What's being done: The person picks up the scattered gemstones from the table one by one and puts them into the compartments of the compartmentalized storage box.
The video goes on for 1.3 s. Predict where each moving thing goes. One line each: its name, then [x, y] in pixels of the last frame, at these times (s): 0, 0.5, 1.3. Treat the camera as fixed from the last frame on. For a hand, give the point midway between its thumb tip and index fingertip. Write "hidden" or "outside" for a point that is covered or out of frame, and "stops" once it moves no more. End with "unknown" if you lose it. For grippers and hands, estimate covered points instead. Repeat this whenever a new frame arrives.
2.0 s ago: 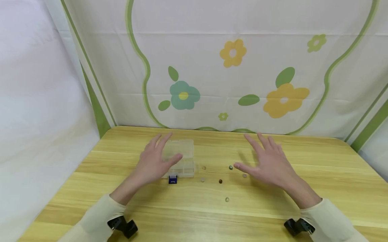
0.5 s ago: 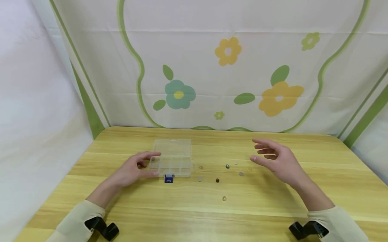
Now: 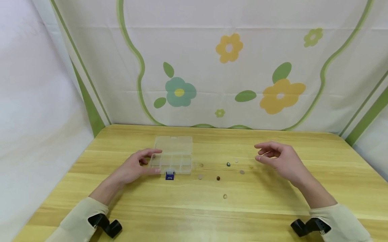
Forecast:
right hand: [256, 152] [254, 158] [252, 163]

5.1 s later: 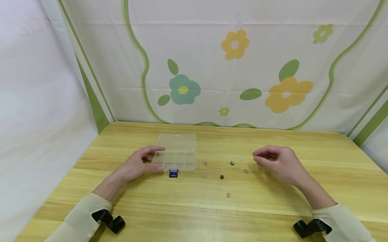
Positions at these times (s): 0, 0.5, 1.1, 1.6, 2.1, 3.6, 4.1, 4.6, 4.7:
small yellow gemstone: [253, 156] [252, 156] [241, 150] [225, 146] [208, 142] [192, 154] stops
right hand: [255, 159] [253, 159] [243, 154] [226, 150] [209, 145] [192, 157] stops

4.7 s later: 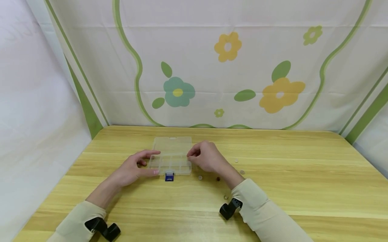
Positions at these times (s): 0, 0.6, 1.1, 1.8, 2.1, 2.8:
right hand: [188, 160] [188, 159] [193, 154] [208, 148] [215, 148] [232, 154]

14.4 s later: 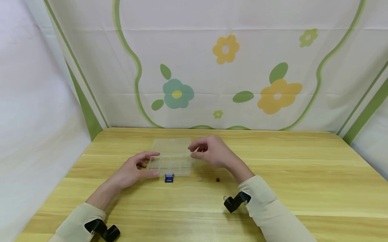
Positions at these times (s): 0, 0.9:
right hand: [190, 154] [199, 166]

